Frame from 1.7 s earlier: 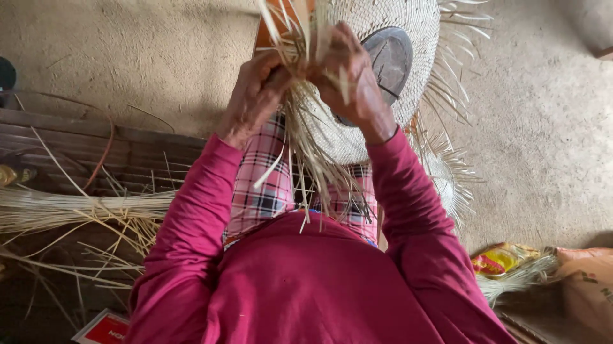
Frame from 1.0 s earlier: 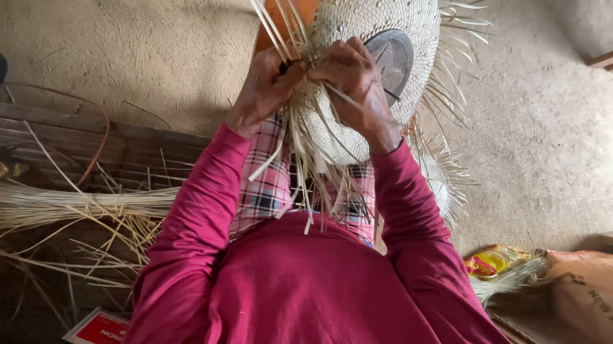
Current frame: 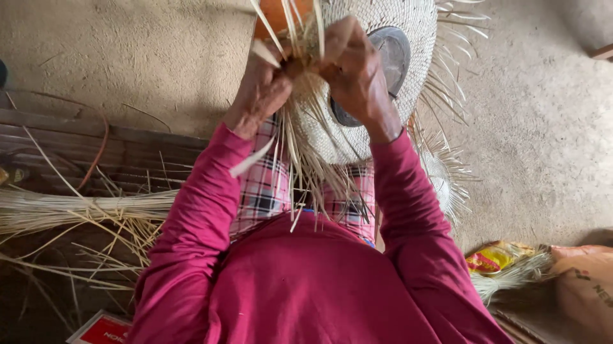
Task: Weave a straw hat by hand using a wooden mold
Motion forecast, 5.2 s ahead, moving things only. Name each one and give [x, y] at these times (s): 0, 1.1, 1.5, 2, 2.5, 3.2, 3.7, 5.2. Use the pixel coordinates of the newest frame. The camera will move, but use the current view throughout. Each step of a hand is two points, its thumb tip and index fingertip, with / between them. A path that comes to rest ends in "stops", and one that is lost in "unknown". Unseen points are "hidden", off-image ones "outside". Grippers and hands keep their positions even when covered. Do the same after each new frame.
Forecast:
left hand: [310, 58]/[305, 58] [304, 70]/[306, 61] [312, 62]/[306, 64] [306, 64]/[307, 42] [288, 76]/[273, 85] [291, 79]/[292, 78] [293, 75]/[299, 72] [301, 58]/[308, 65]
right hand: [315, 52]/[321, 61] [322, 87]/[318, 93] [322, 49]/[319, 53] [303, 66]/[295, 76] [244, 124]/[232, 123] [291, 66]/[298, 64] [298, 60]/[303, 67] [304, 62]/[310, 69]

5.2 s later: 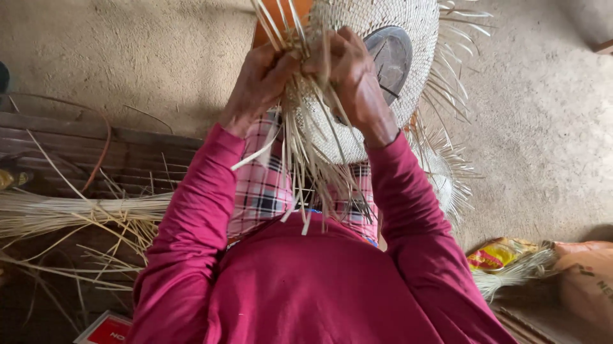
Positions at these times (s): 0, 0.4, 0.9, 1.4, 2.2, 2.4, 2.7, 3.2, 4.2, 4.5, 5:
partly woven straw hat on wooden mold: [370, 72] [368, 74] [373, 70] [379, 69] [389, 70] [398, 74] [402, 75] [413, 70] [313, 83] [331, 76] [354, 48]
long single straw strand: [54, 167] [54, 167] [54, 167] [54, 167] [54, 167] [54, 167] [54, 167] [54, 167] [54, 167] [80, 185] [108, 204]
left hand: [298, 57]/[306, 63] [304, 58]/[301, 51] [304, 60]/[310, 49] [313, 58]/[299, 78] [307, 52]/[290, 74] [319, 57]/[293, 76] [314, 57]/[306, 60] [314, 82]/[302, 97] [274, 91]/[251, 59] [132, 189]/[125, 197] [155, 214]/[152, 216]
right hand: [302, 61]/[307, 67] [296, 47]/[312, 49] [312, 32]/[321, 46] [323, 68]/[324, 73] [290, 137]/[306, 132] [316, 139]/[322, 144] [379, 92]/[385, 101] [383, 83]/[384, 92] [354, 68]/[365, 56] [348, 76]/[366, 59] [341, 72]/[366, 47]

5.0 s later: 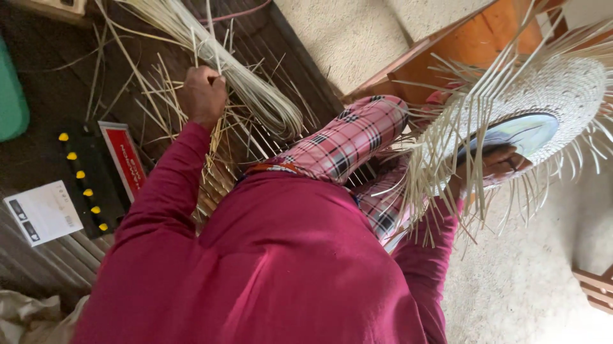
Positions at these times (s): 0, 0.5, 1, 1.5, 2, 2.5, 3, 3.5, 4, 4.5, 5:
partly woven straw hat on wooden mold: [512, 124] [528, 183] [528, 183] [528, 183] [528, 183] [529, 182] [517, 176] [530, 182] [534, 184] stops
long single straw strand: [212, 33] [463, 102] [487, 185] [497, 150] [502, 153] [463, 136] [472, 130] [482, 135] [496, 141] [485, 147] hidden
left hand: [223, 78]/[219, 77] [369, 98]/[370, 103] [419, 158]/[418, 152] [376, 110]/[362, 114] [356, 104]/[348, 105] [414, 120]/[404, 117] [425, 117]/[408, 118] [423, 124]/[414, 129] [421, 124]/[413, 128] [422, 127]/[424, 127] [419, 124]/[408, 128]
right hand: [442, 127]/[476, 129] [471, 183]/[466, 193] [501, 180]/[482, 177] [606, 188]/[587, 194] outside [451, 131]/[450, 132] [458, 126]/[457, 133] [463, 127]/[461, 133] [491, 148]/[506, 149] [447, 142]/[451, 147] [433, 123]/[438, 126]

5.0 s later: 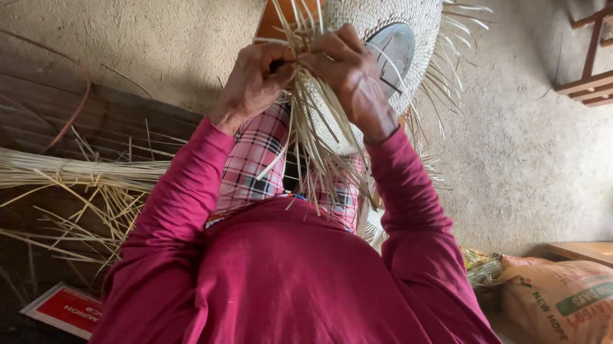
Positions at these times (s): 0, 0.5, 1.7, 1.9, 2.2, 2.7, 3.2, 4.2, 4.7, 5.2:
left hand: [294, 67]/[287, 78] [298, 65]/[295, 74] [307, 57]/[304, 68] [307, 56]/[308, 54] [305, 52]/[309, 54] [310, 51]/[313, 41] [304, 49]/[313, 41] [310, 46]/[311, 44] [333, 158]/[336, 175] [81, 166]/[86, 176]
right hand: [300, 57]/[306, 57] [301, 63]/[304, 63] [313, 58]/[318, 66] [318, 33]/[317, 42] [317, 47]/[320, 58] [322, 43]/[331, 58] [337, 112]/[333, 113] [339, 160]/[343, 155] [384, 247]/[381, 242] [317, 152]/[332, 125]

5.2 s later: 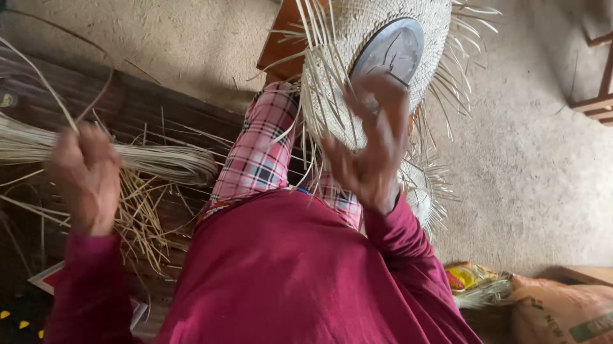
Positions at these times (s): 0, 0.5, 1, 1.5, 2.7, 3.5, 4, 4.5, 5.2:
partly woven straw hat on wooden mold: [379, 63] [377, 63] [388, 64] [390, 65] [406, 69] [392, 67] stops
left hand: [101, 145]/[104, 156] [217, 125]/[207, 109] [332, 53]/[319, 71] [331, 51]/[326, 46] [332, 48]/[339, 11] [305, 67]/[315, 68] [317, 60]/[320, 69] [319, 53]/[323, 51] [327, 49]/[333, 44]
right hand: [319, 136]/[335, 111] [331, 121]/[320, 98] [330, 70]/[333, 74] [347, 32]/[343, 36] [287, 79]/[290, 94] [337, 53]/[335, 50] [316, 55]/[326, 59] [315, 32]/[322, 39] [329, 24]/[328, 20]

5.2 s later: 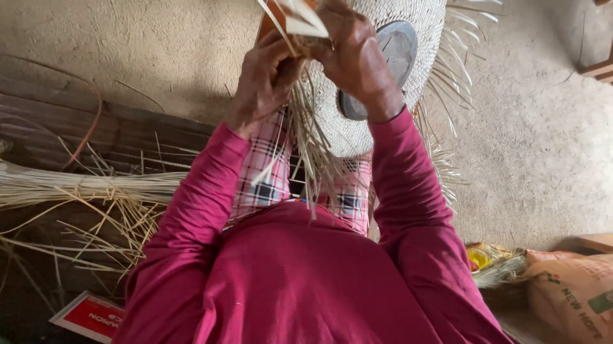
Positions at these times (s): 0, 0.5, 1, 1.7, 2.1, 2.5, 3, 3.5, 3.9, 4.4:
left hand: [309, 57]/[315, 52] [305, 56]/[311, 56] [305, 60]/[307, 58] [307, 59]/[308, 63] [304, 58]/[304, 59] [311, 52]/[314, 51] [312, 55]/[318, 36] [312, 60]/[298, 78] [317, 61]/[314, 60] [323, 59]/[313, 70]
right hand: [307, 33]/[306, 30] [308, 56]/[314, 52] [315, 38]/[321, 50] [309, 38]/[315, 49] [324, 48]/[326, 56] [306, 46]/[324, 57] [306, 40]/[319, 33] [332, 48]/[336, 65] [330, 56]/[326, 56] [339, 44]/[337, 59]

